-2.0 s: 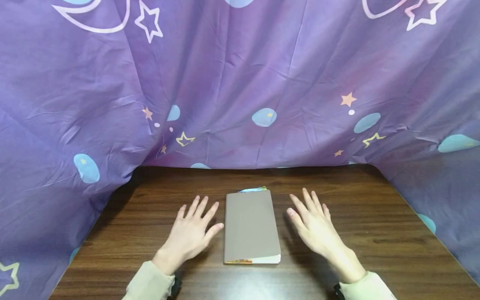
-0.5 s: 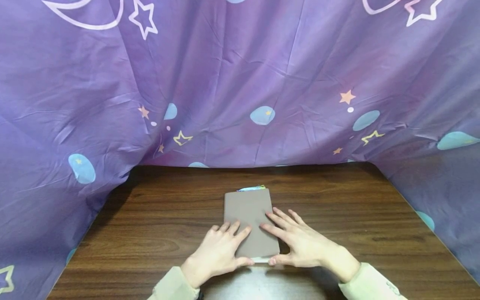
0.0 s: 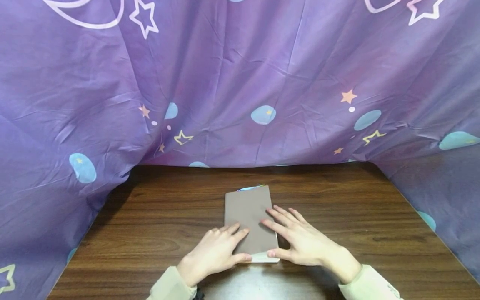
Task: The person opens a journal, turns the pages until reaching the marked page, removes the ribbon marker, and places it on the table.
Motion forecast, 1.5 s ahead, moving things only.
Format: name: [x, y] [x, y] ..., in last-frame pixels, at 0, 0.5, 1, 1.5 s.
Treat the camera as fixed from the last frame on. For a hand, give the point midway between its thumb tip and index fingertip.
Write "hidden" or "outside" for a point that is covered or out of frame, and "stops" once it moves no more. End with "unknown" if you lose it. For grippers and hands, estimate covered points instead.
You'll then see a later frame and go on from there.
left hand: [257, 240] [252, 236] [248, 228] [242, 218]
right hand: [271, 234] [273, 223] [272, 231] [270, 240]

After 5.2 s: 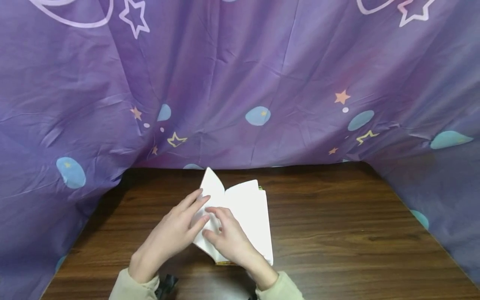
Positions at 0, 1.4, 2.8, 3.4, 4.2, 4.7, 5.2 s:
left hand: [217, 204] [212, 216] [209, 213] [209, 210] [216, 201] [225, 216] [224, 220]
right hand: [213, 217] [236, 249] [255, 239] [236, 207] [216, 215] [214, 222] [223, 233]

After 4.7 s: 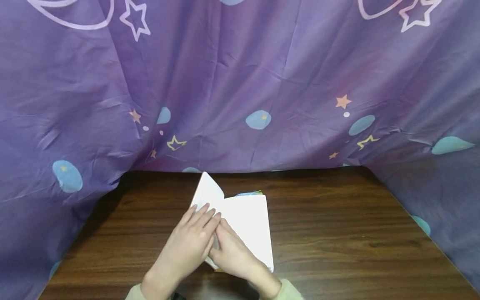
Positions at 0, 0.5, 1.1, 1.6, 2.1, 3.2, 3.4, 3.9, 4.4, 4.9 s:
left hand: [225, 221] [224, 225] [211, 224] [210, 227] [210, 227] [208, 222] [206, 222] [202, 216] [206, 210] [219, 221]
right hand: [214, 227] [222, 238] [243, 247] [250, 252] [259, 245] [245, 204] [233, 205] [210, 218] [208, 224] [203, 235]

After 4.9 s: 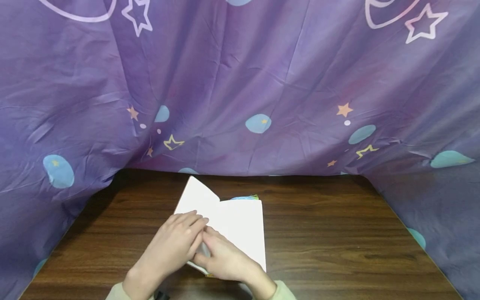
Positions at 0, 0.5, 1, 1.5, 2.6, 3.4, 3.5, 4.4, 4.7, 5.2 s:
left hand: [213, 225] [211, 228] [202, 228] [202, 229] [203, 227] [200, 216] [199, 215] [211, 227] [212, 230] [206, 229]
right hand: [196, 238] [197, 251] [203, 275] [229, 262] [243, 248] [222, 220] [218, 222] [204, 243] [205, 250] [226, 254]

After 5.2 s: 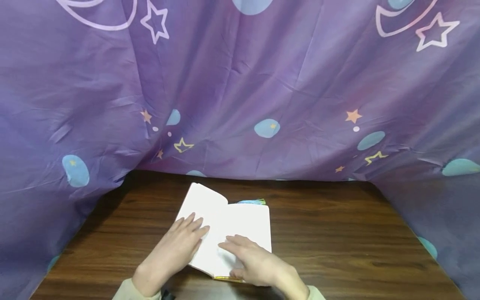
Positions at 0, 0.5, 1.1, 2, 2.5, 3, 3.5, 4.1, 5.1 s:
left hand: [213, 231] [210, 232] [210, 231] [218, 231] [220, 218] [219, 228] [218, 236] [215, 236] [213, 234]
right hand: [233, 256] [245, 261] [253, 252] [249, 217] [222, 225] [211, 234] [212, 250] [235, 258] [255, 259]

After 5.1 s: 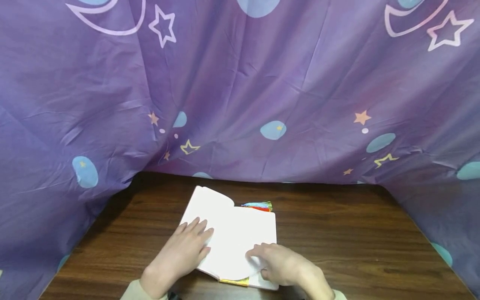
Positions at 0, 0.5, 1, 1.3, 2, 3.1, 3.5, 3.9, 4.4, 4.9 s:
yellow patterned ribbon bookmark: [235, 282] [235, 282] [235, 282] [235, 282] [235, 282] [235, 282] [235, 282] [235, 282] [237, 243] [240, 240]
left hand: [219, 236] [219, 235] [219, 231] [217, 227] [224, 222] [224, 239] stops
right hand: [262, 262] [260, 242] [256, 228] [236, 222] [220, 239] [225, 251] [255, 220] [260, 218] [256, 225] [257, 226]

